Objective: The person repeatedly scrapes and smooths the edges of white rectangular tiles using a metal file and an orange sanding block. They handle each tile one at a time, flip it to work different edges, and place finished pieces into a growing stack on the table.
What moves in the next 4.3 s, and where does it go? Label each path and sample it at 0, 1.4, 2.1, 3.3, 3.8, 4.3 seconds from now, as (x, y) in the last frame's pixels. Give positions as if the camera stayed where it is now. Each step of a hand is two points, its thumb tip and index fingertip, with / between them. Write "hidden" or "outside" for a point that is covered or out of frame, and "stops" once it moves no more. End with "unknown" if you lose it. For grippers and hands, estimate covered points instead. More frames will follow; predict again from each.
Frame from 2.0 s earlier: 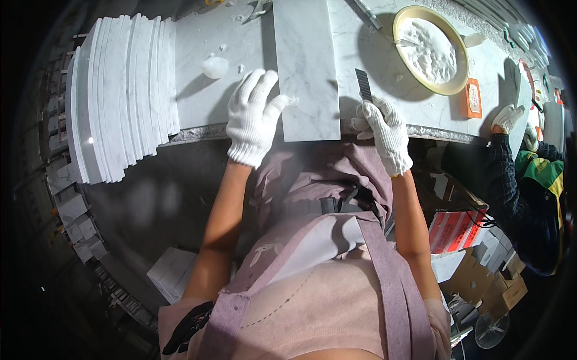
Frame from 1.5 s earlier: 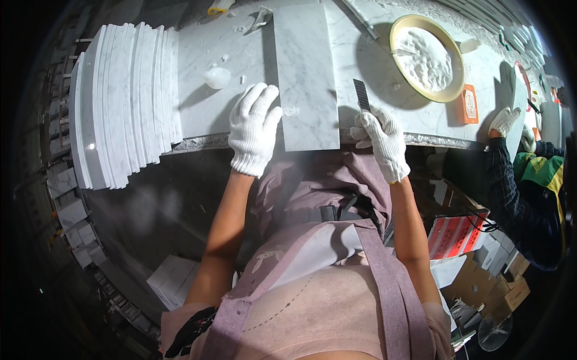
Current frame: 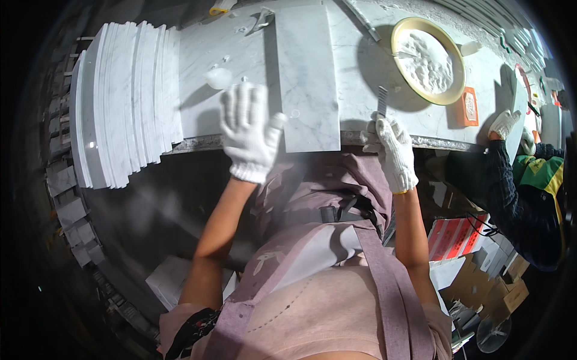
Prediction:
flat metal scraper blade: (382, 101) (288, 99) (286, 100) (357, 133) (379, 154) (361, 156)
left hand: (284, 114)/(261, 85) (302, 154)/(291, 135) (302, 154)/(292, 135) (292, 162)/(283, 153) (305, 173)/(295, 157) (318, 138)/(308, 108)
right hand: (381, 120)/(373, 116) (316, 115)/(296, 99) (314, 118)/(300, 100) (368, 150)/(364, 127) (380, 171)/(375, 167) (365, 168)/(357, 168)

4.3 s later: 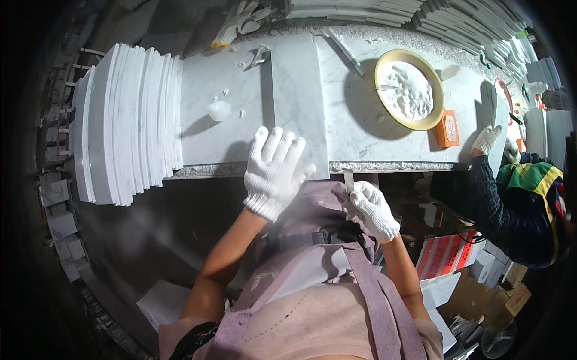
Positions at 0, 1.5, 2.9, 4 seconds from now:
flat metal scraper blade: (349, 183) (367, 174) (357, 169) (328, 114)
folded dusty sandpaper piece: (259, 56) (289, 123) (283, 144) hidden
left hand: (309, 168)/(300, 141) (276, 141)/(277, 133) (287, 145)/(260, 141) (336, 205)/(334, 204)
right hand: (353, 193)/(345, 194) (370, 187)/(362, 188) (363, 189)/(354, 189) (333, 156)/(319, 146)

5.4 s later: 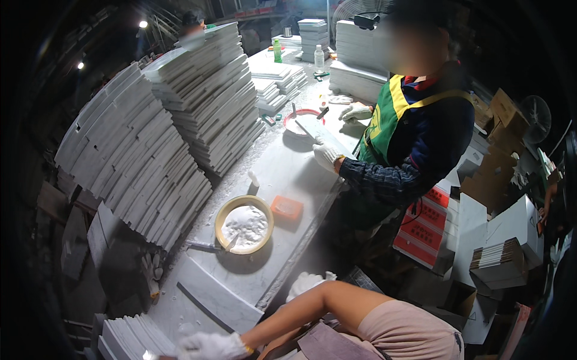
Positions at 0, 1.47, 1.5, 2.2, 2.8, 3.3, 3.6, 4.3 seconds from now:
flat metal scraper blade: (165, 357) (242, 275) (241, 276) (242, 276) (243, 270) (281, 269) (277, 272) (276, 270)
folded dusty sandpaper piece: hidden (207, 279) (204, 278) (182, 265) (231, 316) (220, 300) (217, 302) (217, 309)
left hand: (322, 303)/(321, 297) (212, 292)/(210, 289) (207, 289)/(205, 285) (183, 271)/(184, 273) (232, 323)/(230, 319) (221, 311)/(223, 311) (222, 308)/(222, 312) (222, 318)/(221, 318)
right hand: outside (252, 275)/(247, 273) (251, 276)/(245, 273) (254, 277)/(246, 273) (252, 273)/(247, 269) (286, 276)/(287, 277) (281, 282)/(282, 281) (281, 282)/(282, 282)

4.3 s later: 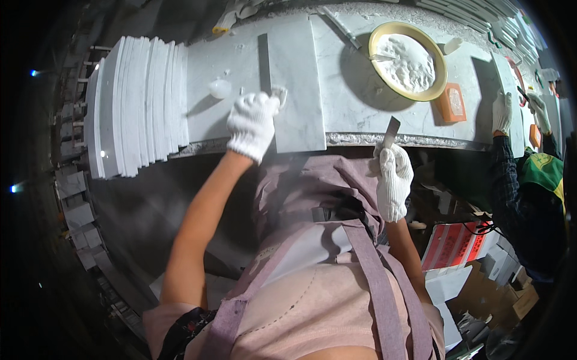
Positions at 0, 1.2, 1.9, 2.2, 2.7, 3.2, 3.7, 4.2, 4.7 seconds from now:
flat metal scraper blade: (391, 131) (401, 129) (329, 112) (300, 105) (297, 108) (303, 117) (297, 125) (308, 121) (359, 116)
folded dusty sandpaper piece: (279, 95) (276, 43) (273, 31) stops
left hand: (272, 109)/(271, 107) (272, 54)/(268, 46) (266, 54)/(261, 46) (278, 94)/(275, 84) (262, 108)/(262, 100) (276, 113)/(267, 100) (284, 104)/(269, 93) (285, 92)/(269, 94) (284, 108)/(284, 103)
right hand: (384, 148)/(379, 147) (394, 147)/(389, 143) (338, 132)/(335, 118) (309, 122)/(307, 118) (309, 126)/(308, 129) (314, 134)/(315, 125) (313, 141)/(314, 133) (318, 136)/(315, 131) (358, 133)/(352, 121)

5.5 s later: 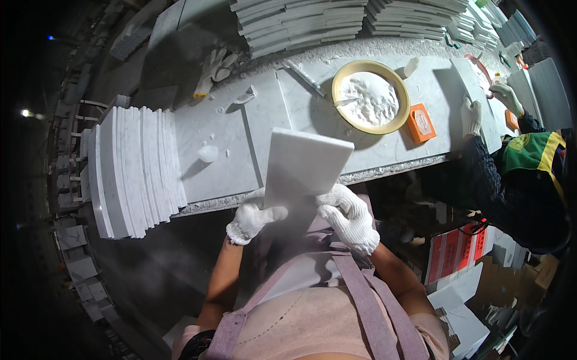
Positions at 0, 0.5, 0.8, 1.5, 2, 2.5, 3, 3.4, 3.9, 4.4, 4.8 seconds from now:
white marble tile: (300, 180) (339, 164) (346, 168) (329, 173) (323, 175) (322, 172) (319, 171) (319, 171) (294, 167) (278, 176) (279, 180)
flat metal scraper blade: (349, 160) (358, 159) (365, 160) (343, 160) (339, 165) (335, 169) (342, 183) (365, 188) (308, 202) (299, 212) (370, 161)
left hand: (283, 212)/(284, 197) (329, 189)/(330, 182) (335, 186)/(329, 183) (323, 189)/(297, 200) (320, 155)/(286, 127) (328, 139)/(292, 109) (313, 139)/(290, 112) (304, 134)/(297, 134) (269, 113)/(272, 119) (255, 138)/(242, 139) (284, 170)/(279, 149)
right hand: (319, 209)/(315, 192) (361, 173)/(357, 166) (366, 175)/(362, 171) (348, 174)/(346, 170) (342, 177)/(339, 171) (341, 178)/(338, 176) (350, 194)/(347, 183) (374, 202)/(369, 191) (319, 214)/(318, 207) (311, 223)/(309, 215) (375, 177)/(371, 176)

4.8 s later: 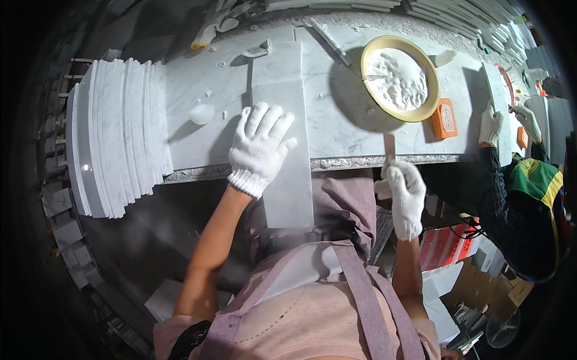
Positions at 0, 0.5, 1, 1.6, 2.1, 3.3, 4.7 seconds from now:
flat metal scraper blade: (389, 148) (399, 104) (388, 95) (401, 100) (331, 124) (323, 111) (303, 81)
left hand: (290, 141)/(287, 117) (292, 132)/(287, 105) (294, 167)/(290, 140) (295, 144)/(294, 117) (298, 166)/(293, 139) (218, 138)/(192, 135) (206, 111)/(190, 115)
right hand: (393, 167)/(387, 165) (412, 123)/(412, 115) (402, 107)/(401, 100) (417, 114)/(414, 108) (349, 136)/(347, 127) (335, 128)/(334, 124) (320, 89)/(320, 82)

